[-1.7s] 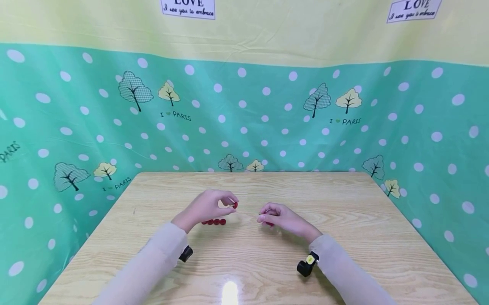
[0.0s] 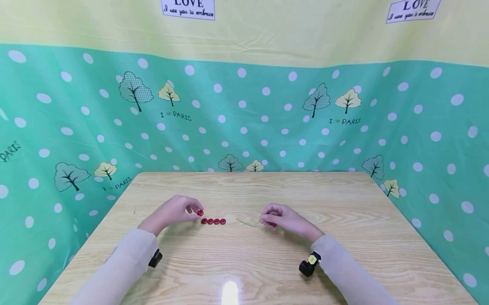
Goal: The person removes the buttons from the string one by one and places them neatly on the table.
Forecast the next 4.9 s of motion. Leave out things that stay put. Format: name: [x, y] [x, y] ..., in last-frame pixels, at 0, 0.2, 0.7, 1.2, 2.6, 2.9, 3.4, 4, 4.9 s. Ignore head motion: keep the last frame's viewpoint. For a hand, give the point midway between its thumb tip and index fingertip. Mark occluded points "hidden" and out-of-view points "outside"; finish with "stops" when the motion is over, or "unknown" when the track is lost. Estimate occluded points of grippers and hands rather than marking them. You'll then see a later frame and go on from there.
left hand: [196, 217] [194, 219] [194, 224] [194, 224] [215, 216] [227, 216] [247, 217] [259, 218] [261, 220]

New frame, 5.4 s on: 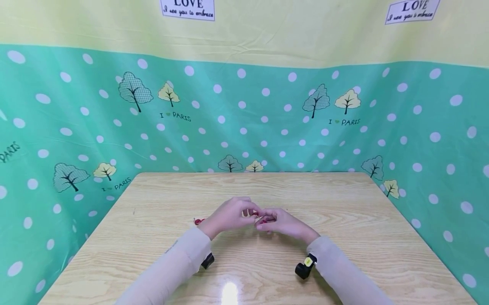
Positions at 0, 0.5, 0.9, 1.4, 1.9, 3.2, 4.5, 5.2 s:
red button: [254, 213] [249, 213] [245, 211] [238, 207] [225, 206] [237, 233] [225, 223] [204, 215]
left hand: [256, 218] [250, 218] [246, 216] [239, 213] [226, 210] [236, 239] [223, 229] [202, 220]
right hand: [253, 224] [256, 224] [257, 223] [259, 224] [261, 224] stops

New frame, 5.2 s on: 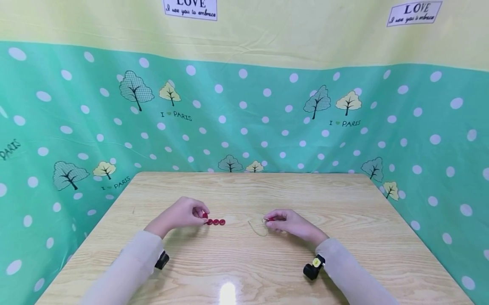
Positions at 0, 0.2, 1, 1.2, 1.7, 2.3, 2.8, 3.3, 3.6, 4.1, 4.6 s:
red button: [205, 215] [198, 215] [189, 218] [190, 219] stops
left hand: [202, 220] [195, 219] [188, 224] [189, 224] [189, 223] [212, 216] [242, 222] [264, 225] [263, 224] [258, 222] [252, 219]

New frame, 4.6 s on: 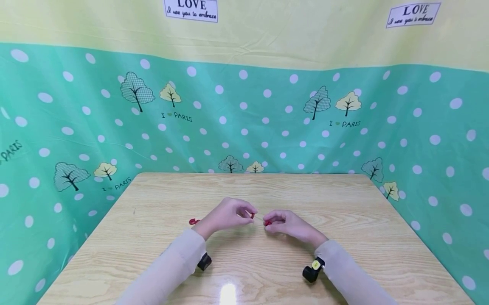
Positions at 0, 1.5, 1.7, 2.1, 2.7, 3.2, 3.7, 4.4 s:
red button: [252, 215] [207, 207] [204, 207] [191, 210] [184, 221] [186, 220] hidden hidden
left hand: [252, 220] [206, 211] [202, 210] [189, 214] [181, 226] [184, 223] [187, 222] [218, 216]

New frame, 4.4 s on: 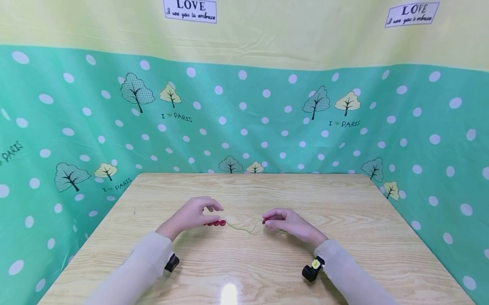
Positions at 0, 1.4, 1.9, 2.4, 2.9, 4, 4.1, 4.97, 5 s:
red button: hidden [260, 218] [256, 216] [246, 213] [235, 209] [210, 206] [208, 206] [194, 208] [193, 208]
left hand: [218, 216] [261, 223] [256, 220] [245, 216] [235, 213] [210, 209] [208, 209] [193, 212] [191, 213]

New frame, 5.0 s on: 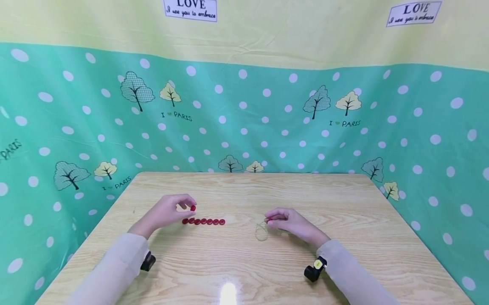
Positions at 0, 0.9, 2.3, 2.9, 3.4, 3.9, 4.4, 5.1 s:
red button: [193, 208] [178, 221] hidden hidden [179, 222] stops
left hand: [191, 212] [176, 227] [192, 216] [224, 218] [250, 220] [260, 224] [261, 225] [258, 220]

